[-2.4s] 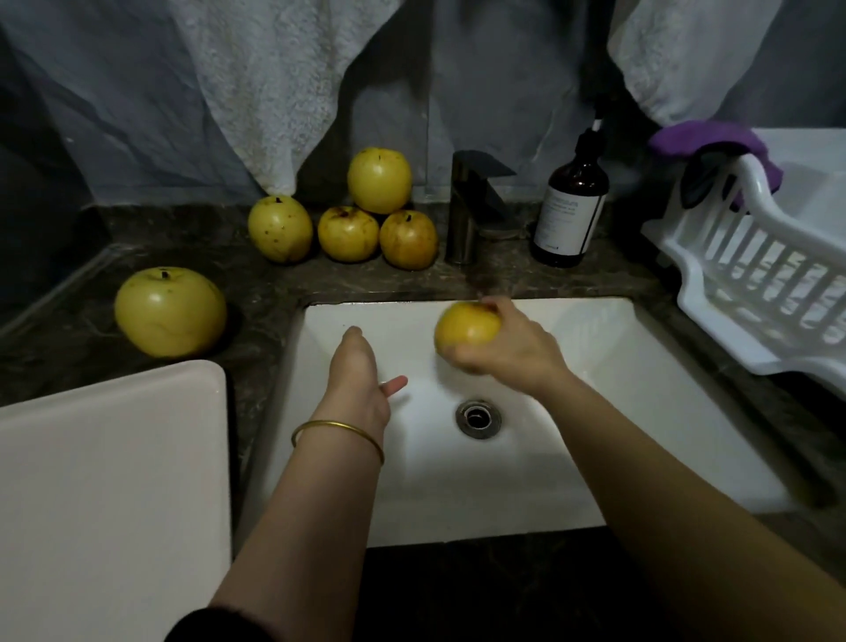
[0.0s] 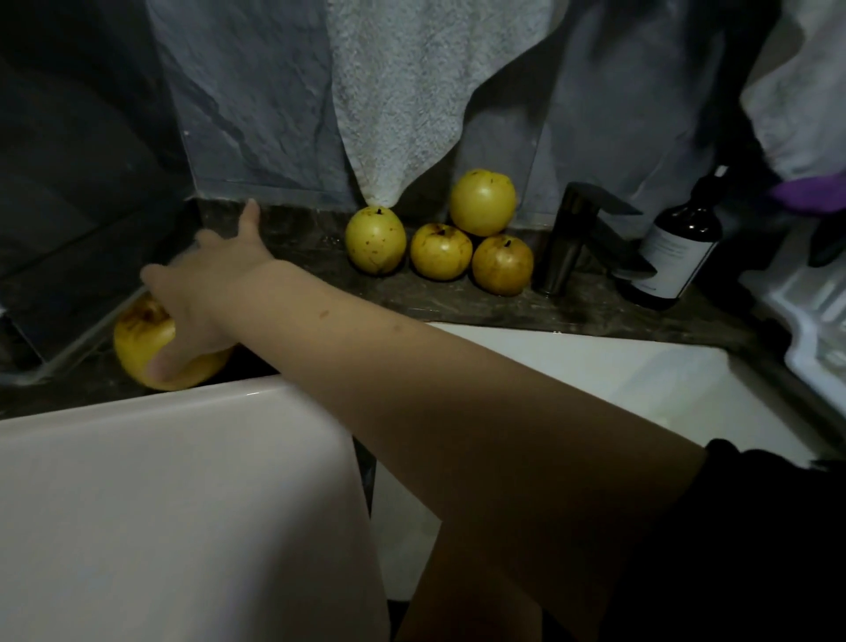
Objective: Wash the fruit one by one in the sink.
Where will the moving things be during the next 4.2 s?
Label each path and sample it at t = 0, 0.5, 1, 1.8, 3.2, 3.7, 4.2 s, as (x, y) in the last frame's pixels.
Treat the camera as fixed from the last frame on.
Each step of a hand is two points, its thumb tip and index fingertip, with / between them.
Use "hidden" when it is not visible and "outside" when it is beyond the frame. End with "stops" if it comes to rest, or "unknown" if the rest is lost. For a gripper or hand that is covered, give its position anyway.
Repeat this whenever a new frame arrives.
smooth bright yellow apple: (482, 203) (477, 199) (478, 199) (529, 345) (571, 342) (572, 346) (572, 350)

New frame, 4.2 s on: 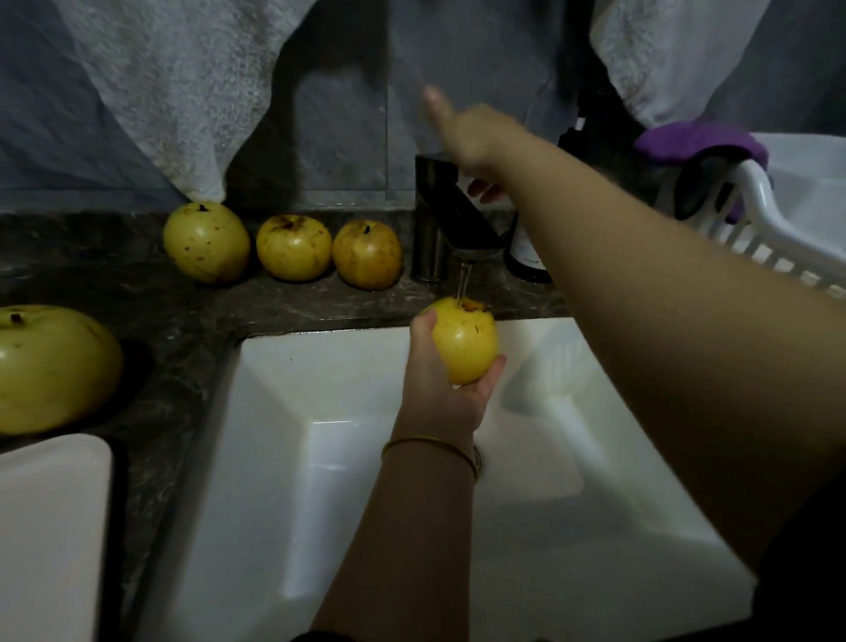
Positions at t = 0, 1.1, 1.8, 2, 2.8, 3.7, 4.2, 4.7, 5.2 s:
smooth bright yellow apple: (460, 340) (448, 341) (463, 343) (457, 335) (457, 326) (444, 329) (443, 331) (459, 334) (460, 348)
left hand: (449, 306)/(445, 322) (426, 300)/(439, 326) (469, 294)/(471, 325) (457, 290)/(456, 313) (430, 294)/(467, 324) (414, 285)/(409, 305) (404, 287)/(410, 307) (468, 285)/(453, 307) (472, 292)/(469, 312)
right hand: (450, 64)/(458, 123) (454, 297)/(446, 305) (473, 282)/(456, 297) (476, 276)/(457, 284) (464, 278)/(457, 275) (441, 319)/(447, 284) (449, 306)/(451, 278) (484, 282)/(466, 285) (462, 289)/(443, 294)

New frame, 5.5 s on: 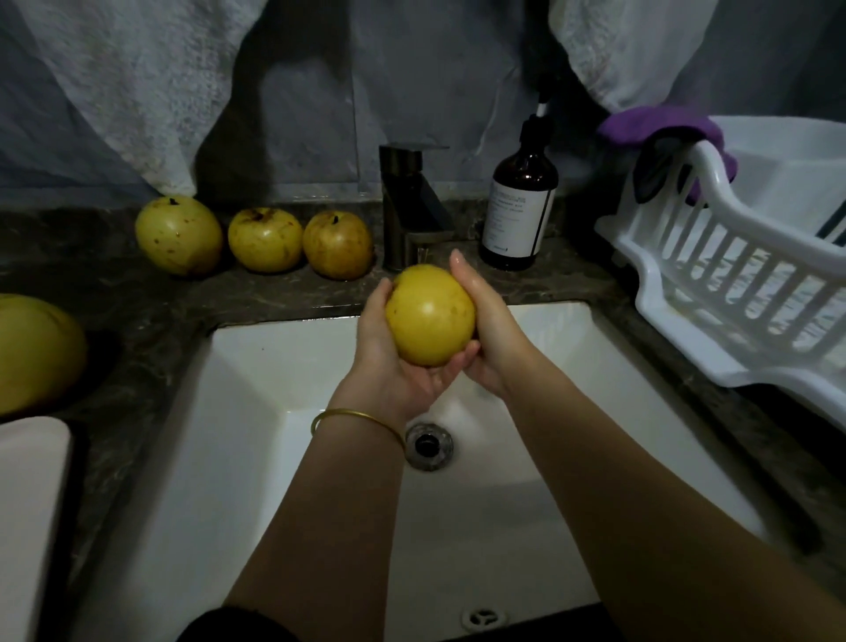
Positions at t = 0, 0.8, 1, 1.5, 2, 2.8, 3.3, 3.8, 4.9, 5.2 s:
smooth bright yellow apple: (430, 315) (422, 319) (418, 320) (436, 309) (423, 315) (419, 313) (413, 317) (416, 315) (416, 327) (429, 320)
left hand: (404, 275)/(444, 321) (432, 259)/(405, 277) (395, 275)/(411, 292) (371, 288)/(395, 313) (364, 292)/(385, 322) (380, 261)/(420, 317) (376, 295)/(394, 308) (378, 288)/(418, 318) (386, 297)/(438, 334) (393, 301)/(450, 339)
right hand: (439, 260)/(419, 282) (443, 268)/(433, 275) (428, 265)/(419, 271) (473, 265)/(451, 291) (450, 278)/(429, 317) (429, 265)/(431, 271) (404, 268)/(399, 275) (428, 259)/(422, 275) (411, 289)/(415, 292) (425, 292)/(413, 286)

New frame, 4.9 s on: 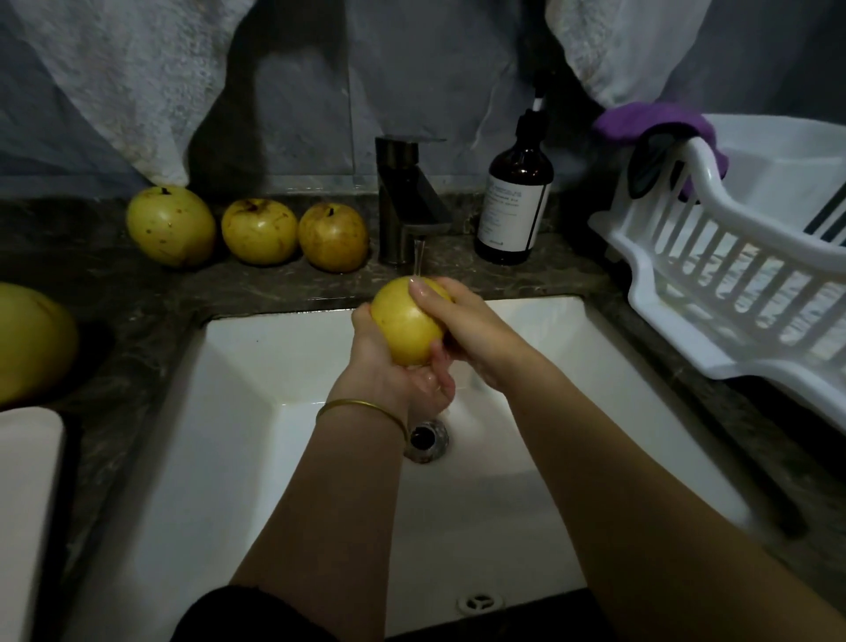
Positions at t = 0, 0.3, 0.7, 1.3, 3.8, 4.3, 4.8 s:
smooth bright yellow apple: (411, 320) (423, 314) (421, 336) (337, 360) (126, 283) stops
small golden-brown apple: (334, 237) (334, 237) (334, 237) (334, 237) (334, 237) (322, 237) (404, 313)
left hand: (383, 289)/(434, 326) (390, 293)/(447, 332) (403, 282)/(417, 328) (258, 342)/(288, 361) unknown
right hand: (408, 281)/(411, 285) (423, 284)/(409, 278) (392, 346)/(407, 285) (308, 359)/(332, 319) unknown

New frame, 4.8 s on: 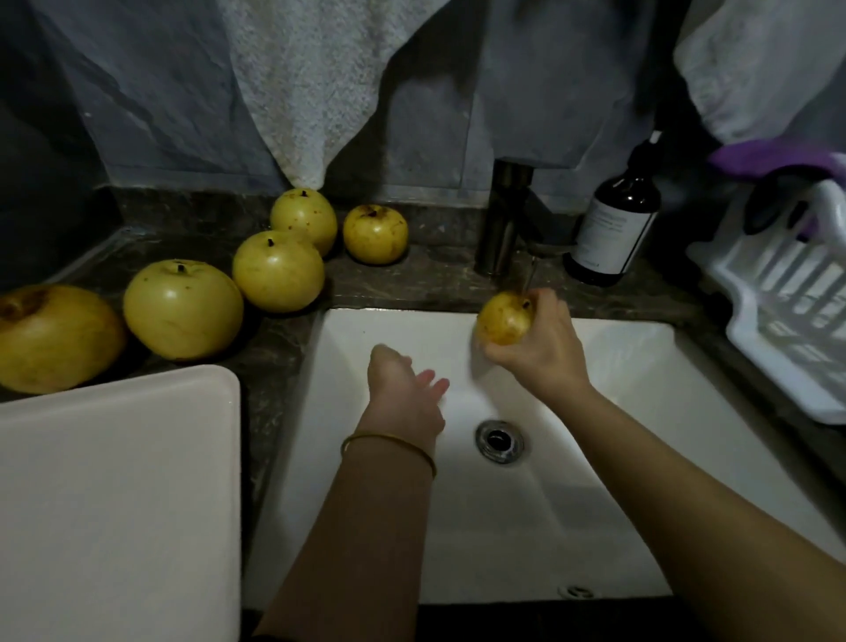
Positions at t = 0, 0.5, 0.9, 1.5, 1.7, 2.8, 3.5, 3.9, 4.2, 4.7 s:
small golden-brown apple: (508, 322) (528, 307) (523, 326) (516, 333) (518, 335) (529, 323) (526, 318) (527, 315) (524, 314) (534, 321)
left hand: (395, 352)/(420, 360) (520, 275)/(536, 309) (515, 284)/(519, 303) (497, 295)/(520, 308) (502, 292)/(514, 311) (509, 278)/(519, 306) (506, 263)/(518, 303) (510, 265)/(503, 307) (506, 263)/(499, 303) (519, 274)/(530, 317)
right hand: (476, 343)/(522, 294) (491, 331)/(522, 277) (522, 293)/(511, 285) (507, 292)/(489, 278) (516, 285)/(501, 284) (536, 276)/(521, 287) (531, 276)/(528, 278) (511, 300)/(512, 278) (510, 304)/(513, 280) (541, 278)/(530, 276)

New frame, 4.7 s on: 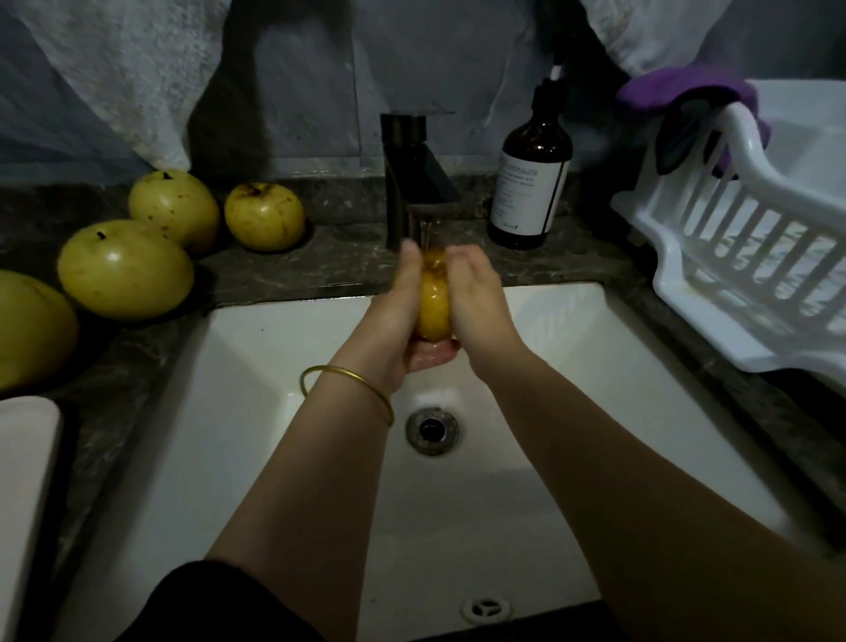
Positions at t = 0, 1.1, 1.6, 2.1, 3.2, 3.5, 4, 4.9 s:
small golden-brown apple: (435, 297) (430, 309) (427, 291) (443, 295) (445, 289) (441, 278) (444, 283) (415, 286)
left hand: (416, 244)/(444, 292) (433, 261)/(455, 295) (400, 261)/(465, 314) (427, 243)/(412, 264) (437, 236)/(412, 260) (368, 246)/(402, 279) (485, 261)/(419, 248) (360, 250)/(377, 271)
right hand: (443, 246)/(435, 246) (431, 253)/(408, 247) (438, 233)/(415, 262) (456, 254)/(450, 272) (466, 248)/(439, 274) (466, 238)/(435, 262) (472, 249)/(445, 278) (417, 277)/(418, 255)

